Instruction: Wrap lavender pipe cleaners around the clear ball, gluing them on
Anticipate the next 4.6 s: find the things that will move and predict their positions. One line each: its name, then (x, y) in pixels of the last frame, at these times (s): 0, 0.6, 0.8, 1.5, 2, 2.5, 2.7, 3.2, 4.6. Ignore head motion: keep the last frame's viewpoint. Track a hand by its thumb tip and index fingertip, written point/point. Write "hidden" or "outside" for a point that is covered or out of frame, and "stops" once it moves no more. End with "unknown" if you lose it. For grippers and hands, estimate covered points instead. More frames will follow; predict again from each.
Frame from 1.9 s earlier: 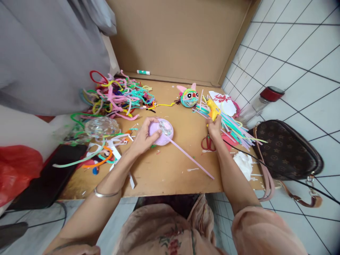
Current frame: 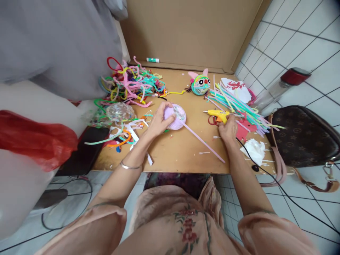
long lavender pipe cleaner: (202, 141) (202, 143) (202, 141) (200, 141) (198, 147) (213, 148) (214, 151) stops
left hand: (175, 116)/(172, 109) (175, 116)/(173, 108) (174, 115)/(172, 108) (173, 115)/(172, 108) (171, 114)/(170, 108) (180, 117)/(179, 110) stops
right hand: (222, 124)/(225, 117) (221, 123)/(225, 117) (220, 123)/(225, 117) (223, 120)/(226, 115) (181, 127)/(183, 104) (184, 123)/(181, 121) stops

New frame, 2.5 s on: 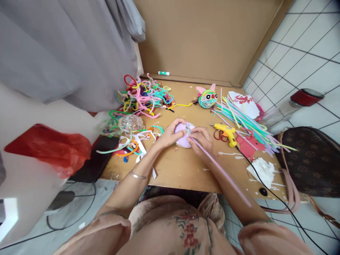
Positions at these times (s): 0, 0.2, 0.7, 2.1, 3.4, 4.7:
long lavender pipe cleaner: (218, 167) (219, 170) (220, 170) (221, 171) (216, 174) (221, 172)

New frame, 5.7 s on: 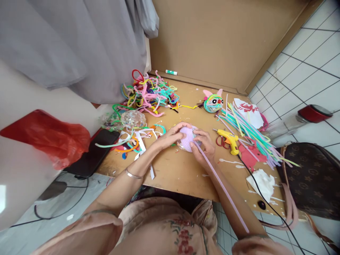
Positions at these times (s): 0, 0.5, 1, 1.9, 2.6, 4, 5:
yellow hot glue gun: (229, 140) (229, 140) (229, 140) (229, 140) (229, 140) (232, 130) (216, 131)
long lavender pipe cleaner: (220, 182) (219, 183) (216, 180) (221, 177) (217, 178) (135, 124) (200, 194)
left hand: (184, 137)/(190, 130) (184, 137)/(190, 128) (187, 136)/(193, 131) (194, 146)/(192, 130) (194, 145)/(193, 134) (188, 133)/(190, 133) (187, 132)/(188, 130)
right hand: (192, 143)/(193, 142) (192, 143)/(193, 142) (192, 143)/(193, 141) (196, 143)/(195, 141) (193, 143)/(193, 141) (225, 134)/(233, 135) (211, 136)/(218, 138)

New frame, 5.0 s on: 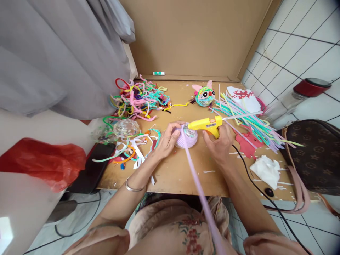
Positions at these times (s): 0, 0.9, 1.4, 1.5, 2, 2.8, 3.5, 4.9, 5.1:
yellow hot glue gun: (208, 125) (206, 126) (206, 125) (206, 125) (207, 125) (207, 125) (208, 126) (225, 130) (231, 131)
long lavender pipe cleaner: (201, 193) (113, 157) (121, 166) (117, 164) (111, 154) (113, 158) (116, 156) (134, 167) (134, 178)
right hand: (206, 130)/(212, 132) (205, 131)/(211, 131) (205, 130)/(210, 130) (205, 130)/(209, 131) (206, 131)/(210, 131) (207, 130)/(210, 131) (209, 132)/(213, 135) (210, 132)/(221, 120) (167, 148)/(162, 140)

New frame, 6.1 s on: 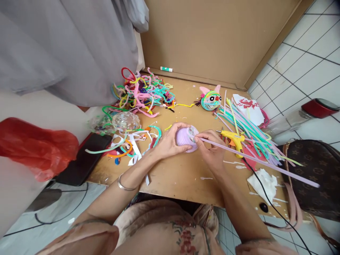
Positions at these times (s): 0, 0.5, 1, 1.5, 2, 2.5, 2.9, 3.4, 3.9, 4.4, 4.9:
long lavender pipe cleaner: (254, 159) (264, 156) (265, 157) (263, 159) (262, 161) stops

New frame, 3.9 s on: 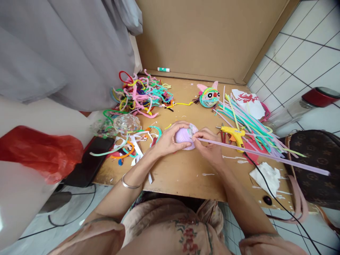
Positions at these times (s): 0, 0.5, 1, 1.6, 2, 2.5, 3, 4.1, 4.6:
long lavender pipe cleaner: (260, 154) (260, 154) (260, 155) (259, 157) (258, 158) (254, 161) stops
left hand: (191, 145)/(190, 129) (191, 146)/(190, 129) (191, 146)/(190, 130) (188, 134)/(190, 130) stops

